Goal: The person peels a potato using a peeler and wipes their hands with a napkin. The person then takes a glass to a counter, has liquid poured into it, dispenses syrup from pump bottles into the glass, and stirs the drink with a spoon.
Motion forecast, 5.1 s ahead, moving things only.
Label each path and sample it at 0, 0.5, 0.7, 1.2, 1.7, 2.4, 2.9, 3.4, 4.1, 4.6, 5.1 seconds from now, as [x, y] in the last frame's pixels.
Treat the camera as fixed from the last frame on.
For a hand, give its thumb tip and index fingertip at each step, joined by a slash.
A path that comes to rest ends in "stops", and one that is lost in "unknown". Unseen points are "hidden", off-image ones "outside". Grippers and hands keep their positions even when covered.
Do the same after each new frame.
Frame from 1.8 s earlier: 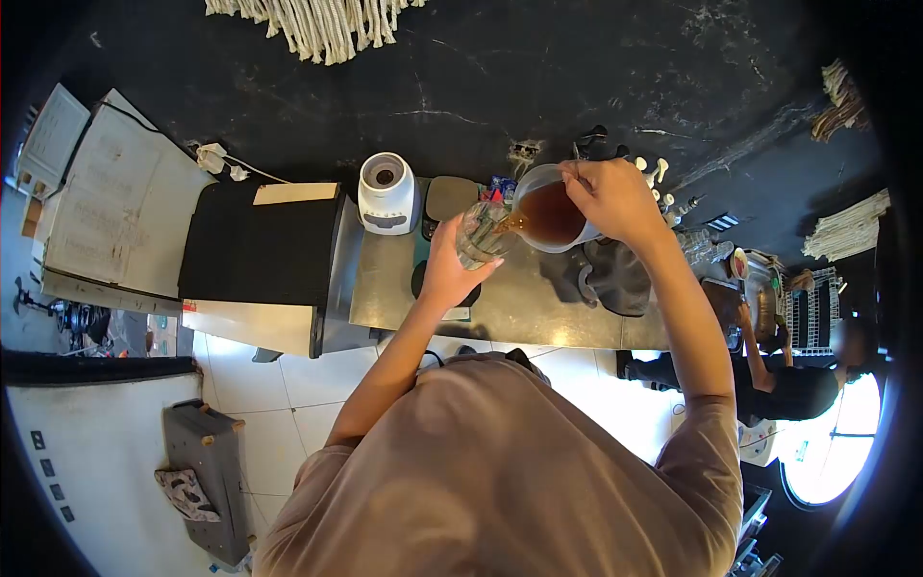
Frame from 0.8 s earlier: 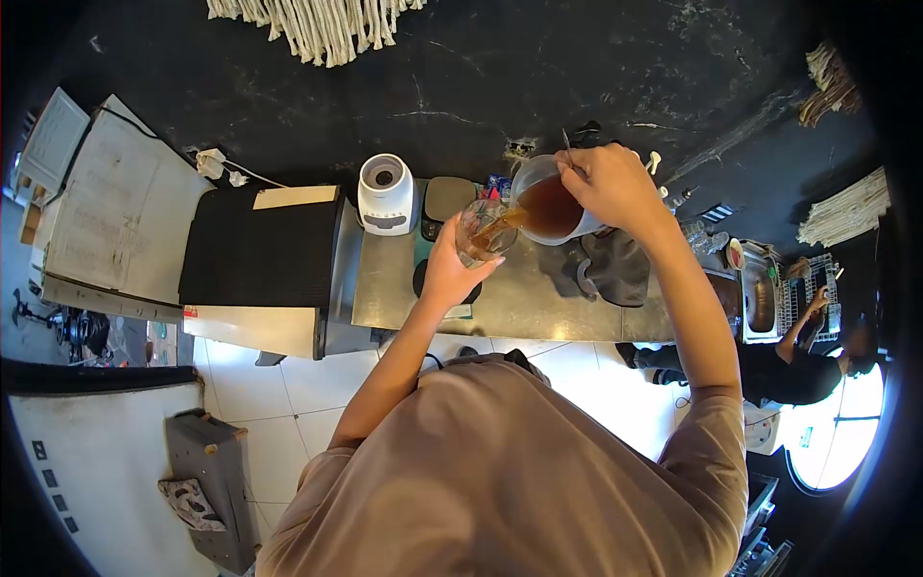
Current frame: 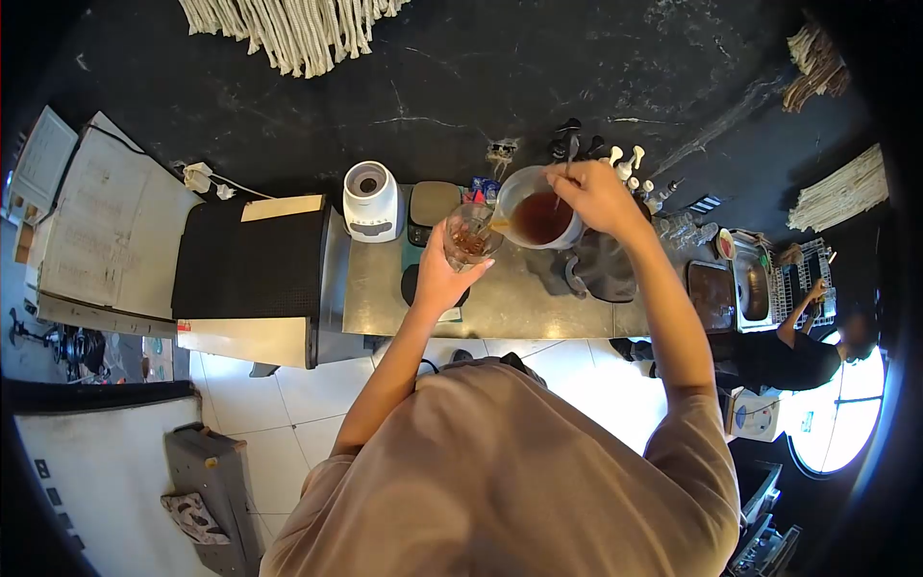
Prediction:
clear drinking glass: [472, 237] [462, 255] [460, 235] [489, 190] [478, 176] [453, 208] [419, 242] [427, 229] [465, 215] [474, 213] [476, 214]
translucent plastic measuring jug: [538, 211] [521, 258] [515, 261] [512, 256] [512, 256] [512, 256] [514, 259] [519, 252] [532, 175] stops
long metal spoon: [567, 170] [548, 246] [545, 244] [537, 239] [529, 234] [529, 234] [532, 237] [535, 240] [547, 154] [541, 121] [542, 125]
left hand: [489, 262]/[458, 220] [483, 278]/[457, 240] [477, 257]/[456, 219] [507, 217]/[483, 169] [498, 201]/[460, 157] [479, 230]/[444, 190] [444, 263]/[414, 225] [450, 249]/[420, 211] [478, 237]/[451, 198] [483, 238]/[456, 196] [485, 238]/[460, 198]
right hand: [553, 178]/[552, 179] [537, 250]/[536, 249] [533, 258]/[530, 267] [426, 350]/[411, 342] [356, 414]/[348, 420] [418, 350]/[412, 355] [525, 262]/[537, 260] [535, 244]/[534, 247] [548, 155]/[549, 158] [544, 143]/[557, 154] [543, 146]/[557, 157]

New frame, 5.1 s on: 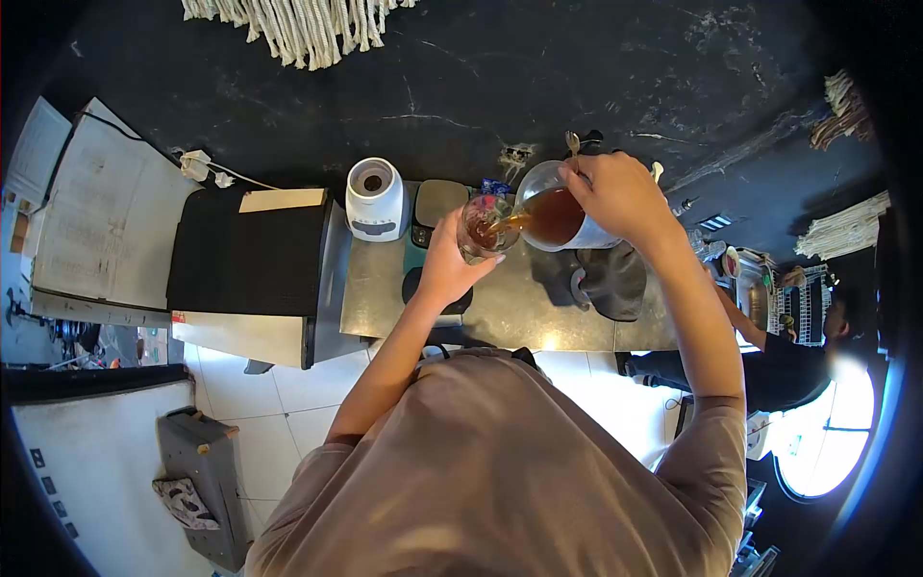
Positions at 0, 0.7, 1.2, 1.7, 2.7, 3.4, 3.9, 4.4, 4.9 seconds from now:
clear drinking glass: [487, 229] [485, 229] [512, 194] [539, 178] [552, 167] [556, 168] [552, 167] [552, 167] [511, 194]
translucent plastic measuring jug: [560, 208] [551, 238] [517, 273] stops
long metal spoon: [575, 156] [580, 231] [541, 254] [540, 270] stops
left hand: [495, 256]/[472, 211] [503, 255]/[476, 213] [529, 222]/[507, 180] [552, 201]/[532, 166] [566, 186]/[544, 150] [568, 192]/[546, 157] [565, 189]/[543, 155] [563, 191]/[543, 158] [530, 220]/[506, 183]
right hand: [569, 170]/[581, 181] [575, 222]/[568, 223] [536, 265]/[535, 261] [612, 174]/[609, 144] [588, 181]/[585, 138] [602, 166]/[594, 130] [589, 182]/[585, 140] [610, 184]/[612, 143] [613, 278]/[611, 257]

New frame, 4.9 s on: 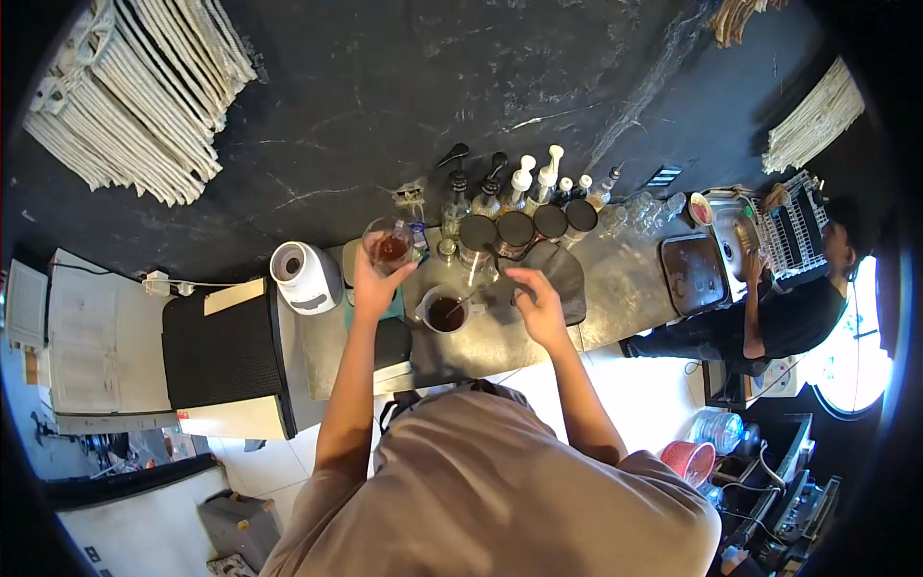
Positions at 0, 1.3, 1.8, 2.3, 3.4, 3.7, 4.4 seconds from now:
clear drinking glass: [388, 247] [437, 318] [443, 332] [441, 311] [434, 311] [437, 306] [518, 221]
left hand: [414, 265]/[383, 236] [472, 328]/[428, 304] [482, 334]/[432, 319] [477, 314]/[429, 298] [468, 312]/[419, 297] [467, 309]/[422, 292] [538, 236]/[505, 215]
right hand: [520, 295]/[511, 273] [631, 204]/[631, 188] [545, 237]/[549, 209] [559, 245]/[557, 218] [512, 264]/[518, 228] [511, 261]/[515, 227] [555, 177]/[534, 157]

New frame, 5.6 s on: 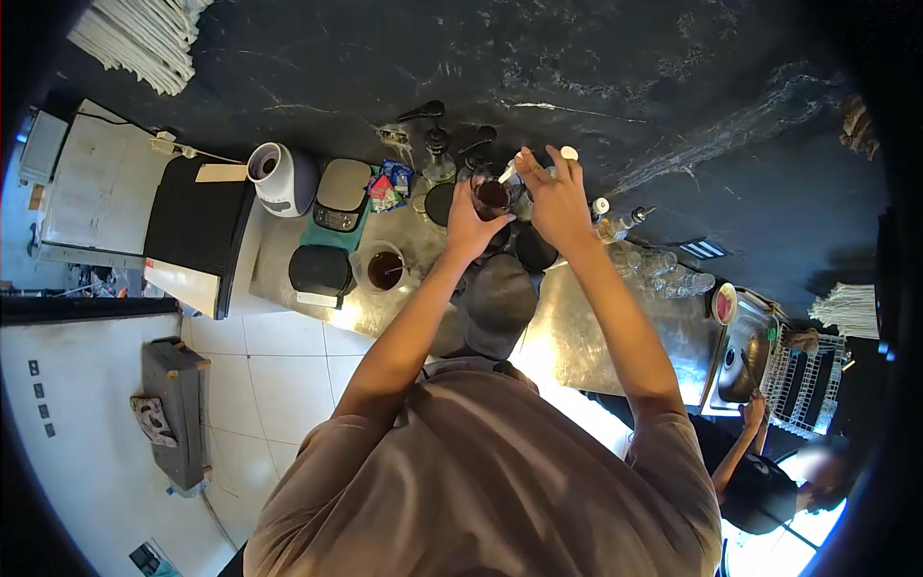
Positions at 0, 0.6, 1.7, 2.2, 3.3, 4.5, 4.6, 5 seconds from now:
clear drinking glass: [493, 193] [493, 195] [495, 192] [495, 192] [427, 210] [246, 280] [249, 276] [255, 268]
red canister with black lid: hidden [498, 238] [498, 238] [498, 238] [484, 222] stops
left hand: [511, 218]/[483, 182] [511, 217]/[483, 181] [512, 218]/[486, 182] [512, 218]/[485, 183] [455, 241]/[416, 196] [253, 296]/[241, 268] [256, 291]/[246, 263] [261, 284]/[252, 257]
right hand: [541, 190]/[522, 157] [534, 195]/[518, 164] [531, 183]/[519, 159] [537, 186]/[523, 161] [478, 242]/[503, 198] [238, 297]/[252, 263] [241, 292]/[256, 258] [250, 288]/[263, 258]

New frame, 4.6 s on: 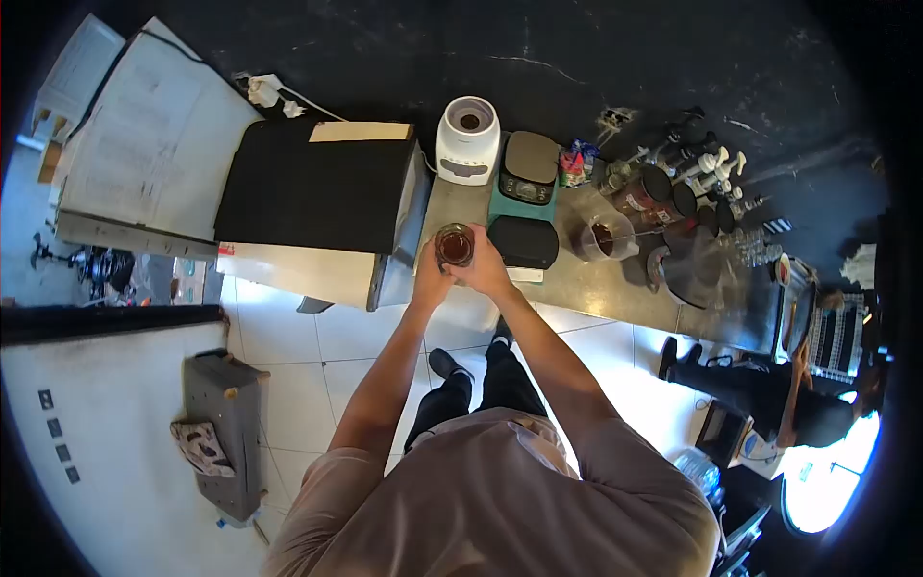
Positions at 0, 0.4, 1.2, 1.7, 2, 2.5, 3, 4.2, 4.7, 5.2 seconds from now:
clear drinking glass: [454, 247] [458, 238] [455, 235] [460, 231] [461, 231] [464, 229] [456, 227] stops
long metal spoon: [620, 238] [620, 238] [627, 231] [647, 238] [633, 237] [525, 223] [462, 223] stops
left hand: [460, 266]/[444, 232] [467, 257]/[450, 224] [477, 252]/[454, 224] [484, 249]/[463, 217] [471, 257]/[447, 213] [470, 253]/[455, 204] [463, 248]/[455, 207] stops
right hand: [447, 267]/[469, 224] [475, 258]/[493, 222] [641, 220]/[636, 226] [660, 240]/[655, 245] [635, 226]/[620, 231] [560, 236]/[551, 237] [459, 240]/[468, 222] [470, 223]/[470, 218] [470, 216]/[473, 219] [468, 214]/[470, 213]

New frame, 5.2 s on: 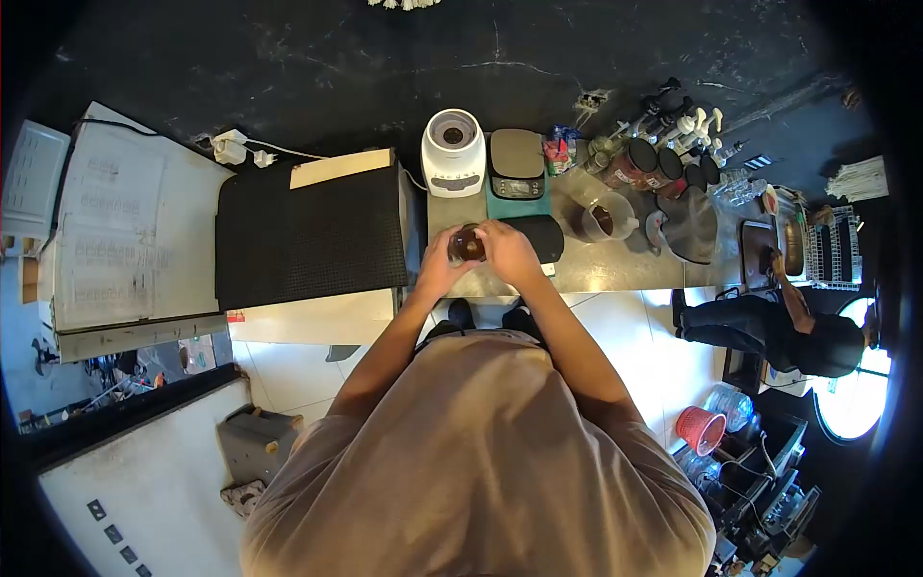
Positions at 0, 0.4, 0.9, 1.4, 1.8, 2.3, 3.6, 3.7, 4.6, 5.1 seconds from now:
right hand: [480, 234]/[481, 232] [490, 229]/[489, 231] [501, 228]/[498, 233] [501, 229]/[498, 232] [494, 229]/[493, 232] [480, 232]/[481, 233] [469, 250]/[475, 246] [468, 246]/[475, 246] [464, 238]/[469, 244] [465, 231]/[466, 238]

